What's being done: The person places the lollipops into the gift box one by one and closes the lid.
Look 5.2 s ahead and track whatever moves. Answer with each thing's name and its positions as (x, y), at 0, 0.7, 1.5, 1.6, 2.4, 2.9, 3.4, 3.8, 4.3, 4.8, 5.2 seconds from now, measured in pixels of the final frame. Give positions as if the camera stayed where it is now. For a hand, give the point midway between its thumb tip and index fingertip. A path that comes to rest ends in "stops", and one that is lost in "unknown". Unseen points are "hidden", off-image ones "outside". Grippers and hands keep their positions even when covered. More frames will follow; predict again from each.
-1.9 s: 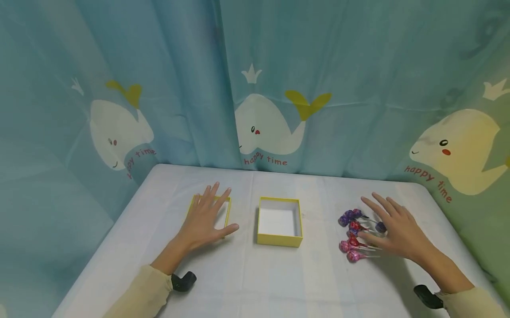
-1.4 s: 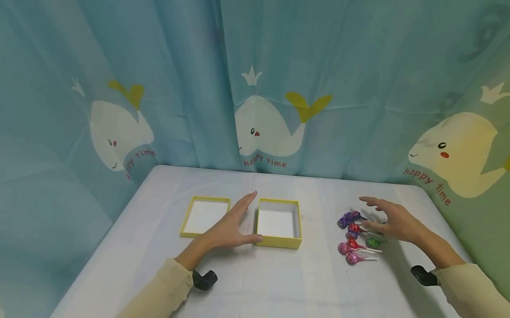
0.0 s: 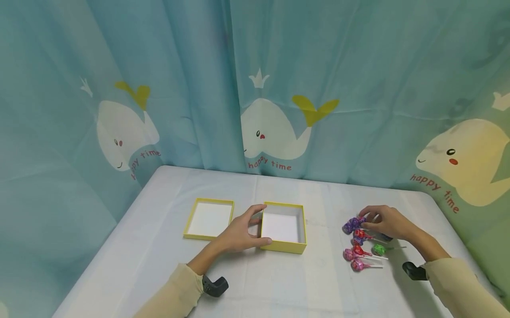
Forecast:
purple lollipop with pink label: (361, 221) (362, 210) (332, 196) (324, 196) (283, 207) (274, 221) (270, 231) stops
right hand: (361, 225) (361, 214) (330, 200) (323, 200) (283, 209) (274, 225) (269, 235) (267, 239) (268, 239) (270, 235) (285, 225)

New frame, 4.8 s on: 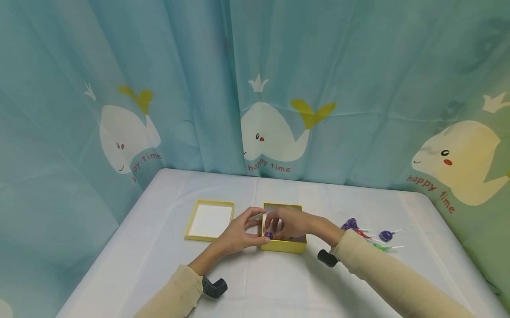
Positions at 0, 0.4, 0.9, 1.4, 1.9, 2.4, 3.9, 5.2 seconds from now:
dark purple lollipop: (386, 236) (386, 236) (386, 236) (386, 236) (386, 236) (386, 236) (386, 234) (348, 200)
right hand: (270, 235) (285, 225) (318, 213) (351, 216) (373, 227) (383, 239) (386, 239) (347, 203)

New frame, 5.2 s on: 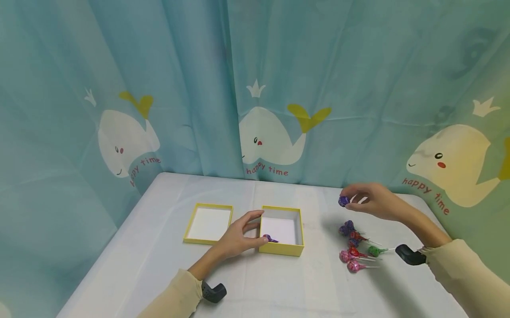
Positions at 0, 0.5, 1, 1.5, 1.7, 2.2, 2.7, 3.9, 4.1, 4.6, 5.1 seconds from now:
dark purple lollipop: (344, 201) (315, 199) (290, 203) (275, 215) (273, 221) (269, 228) stops
right hand: (344, 205) (315, 202) (289, 205) (275, 218) (274, 224) (269, 230) (266, 233) (273, 229) (277, 225) (303, 215) (335, 229)

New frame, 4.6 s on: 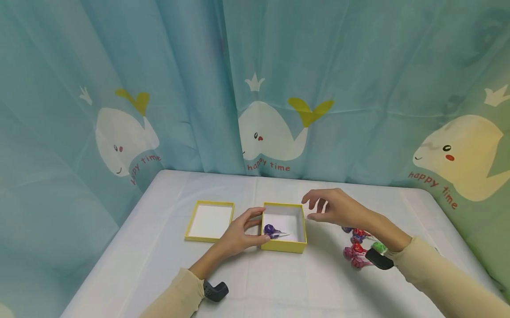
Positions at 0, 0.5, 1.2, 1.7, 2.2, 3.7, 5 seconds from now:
pink lollipop: (357, 262) (357, 262) (357, 262) (357, 262) (359, 263) (339, 221) (284, 205)
right hand: (305, 212) (338, 227) (356, 256) (357, 265) (359, 267) (338, 225) (283, 208)

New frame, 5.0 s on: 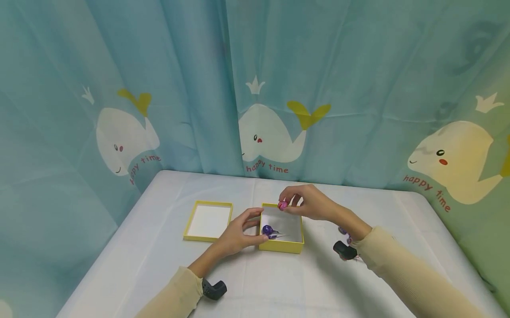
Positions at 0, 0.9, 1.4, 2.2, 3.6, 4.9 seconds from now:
pink lollipop: (283, 205) (271, 219) (269, 221) stops
right hand: (282, 209) (270, 222) (267, 222) (266, 224) (307, 213) (342, 253)

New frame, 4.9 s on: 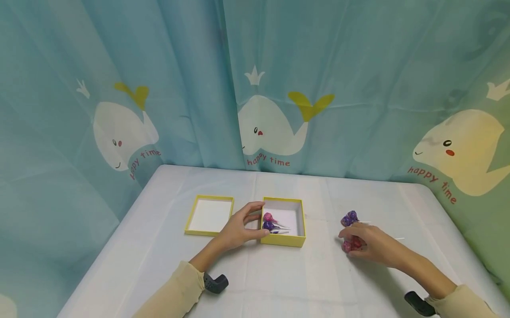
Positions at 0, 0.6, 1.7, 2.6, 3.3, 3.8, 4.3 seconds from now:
pink lollipop: (347, 246) (347, 246) (347, 243) (313, 204) (284, 202) (279, 206) (276, 215)
right hand: (345, 247) (346, 249) (346, 247) (311, 208) (284, 205) (278, 210) (275, 219)

